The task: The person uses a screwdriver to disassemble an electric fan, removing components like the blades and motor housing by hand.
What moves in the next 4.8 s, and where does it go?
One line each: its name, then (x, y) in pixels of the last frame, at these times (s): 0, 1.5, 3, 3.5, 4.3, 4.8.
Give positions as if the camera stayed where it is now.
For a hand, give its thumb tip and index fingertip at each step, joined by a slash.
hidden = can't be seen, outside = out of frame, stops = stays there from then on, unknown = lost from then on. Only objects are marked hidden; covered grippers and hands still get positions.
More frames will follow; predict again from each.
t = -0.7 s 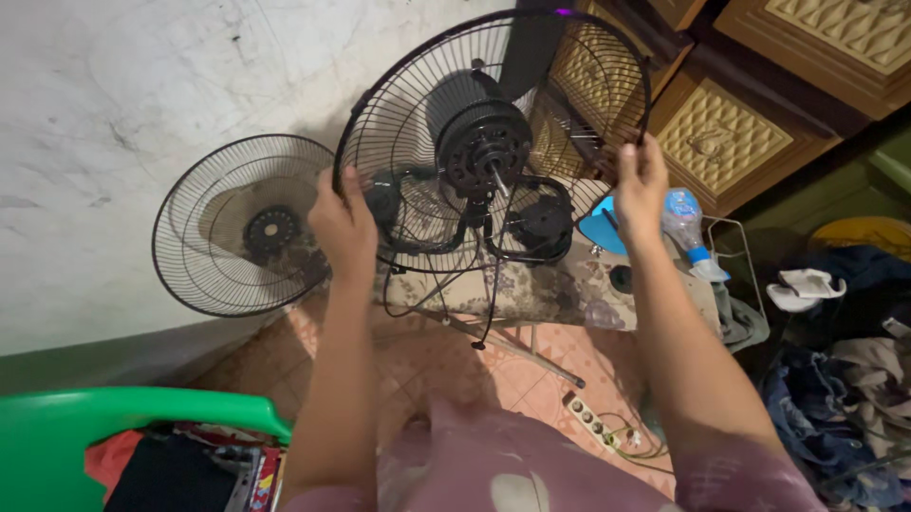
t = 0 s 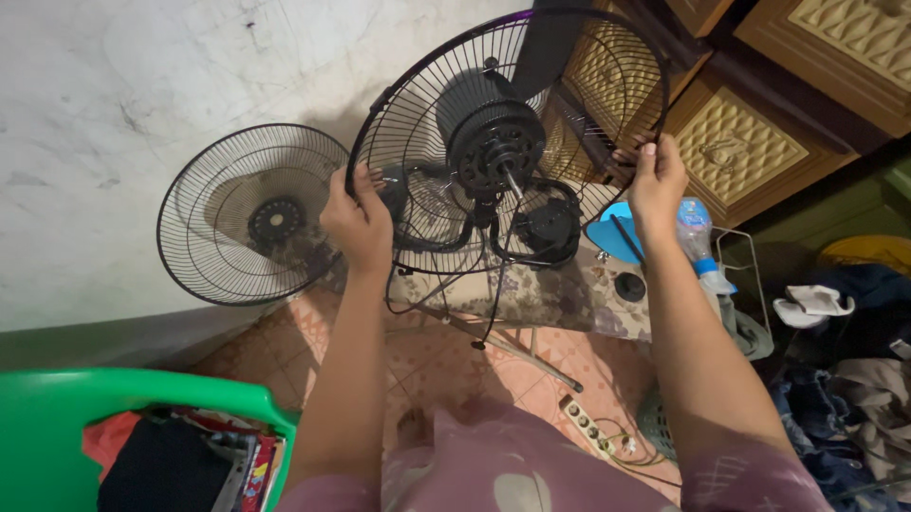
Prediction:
black electric fan with rear wire grille: (501, 145) (503, 143) (506, 144) (511, 150) (518, 165) (509, 160)
left hand: (363, 166)/(362, 169) (496, 38)/(478, 23) (474, 49)/(434, 61) (498, 73)/(522, 52) (536, 117)/(542, 97) (508, 73)/(542, 80)
right hand: (648, 143)/(637, 140) (519, 155)/(544, 153) (574, 219)/(589, 216) (537, 75)/outside (580, 69)/(581, 70) (600, 70)/(658, 45)

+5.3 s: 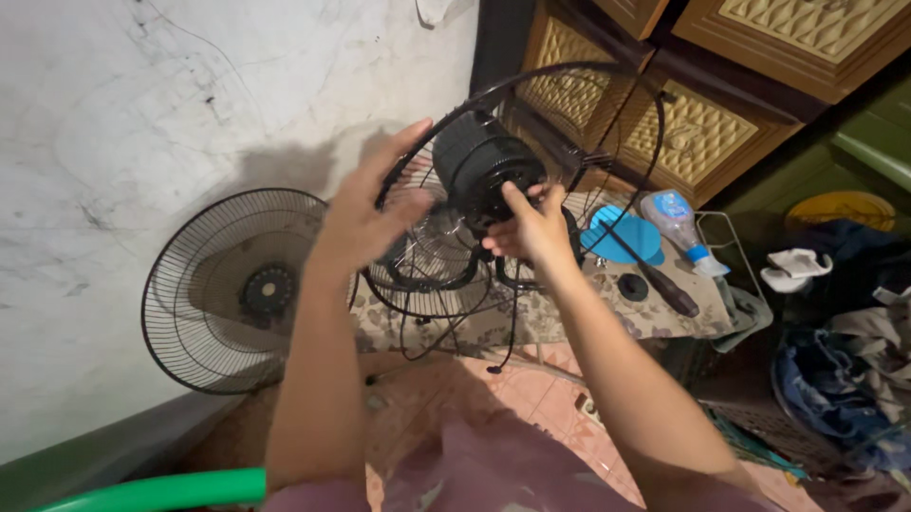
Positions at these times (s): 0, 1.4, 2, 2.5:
black electric fan with rear wire grille: (501, 178) (513, 195) (519, 188) (512, 181)
left hand: (420, 184)/(425, 130) (441, 162)/(441, 120) (430, 205)/(420, 189) (506, 223)/(493, 197)
right hand: (508, 184)/(532, 193) (506, 192)/(549, 184) (497, 207)/(555, 180) (536, 191)/(539, 193)

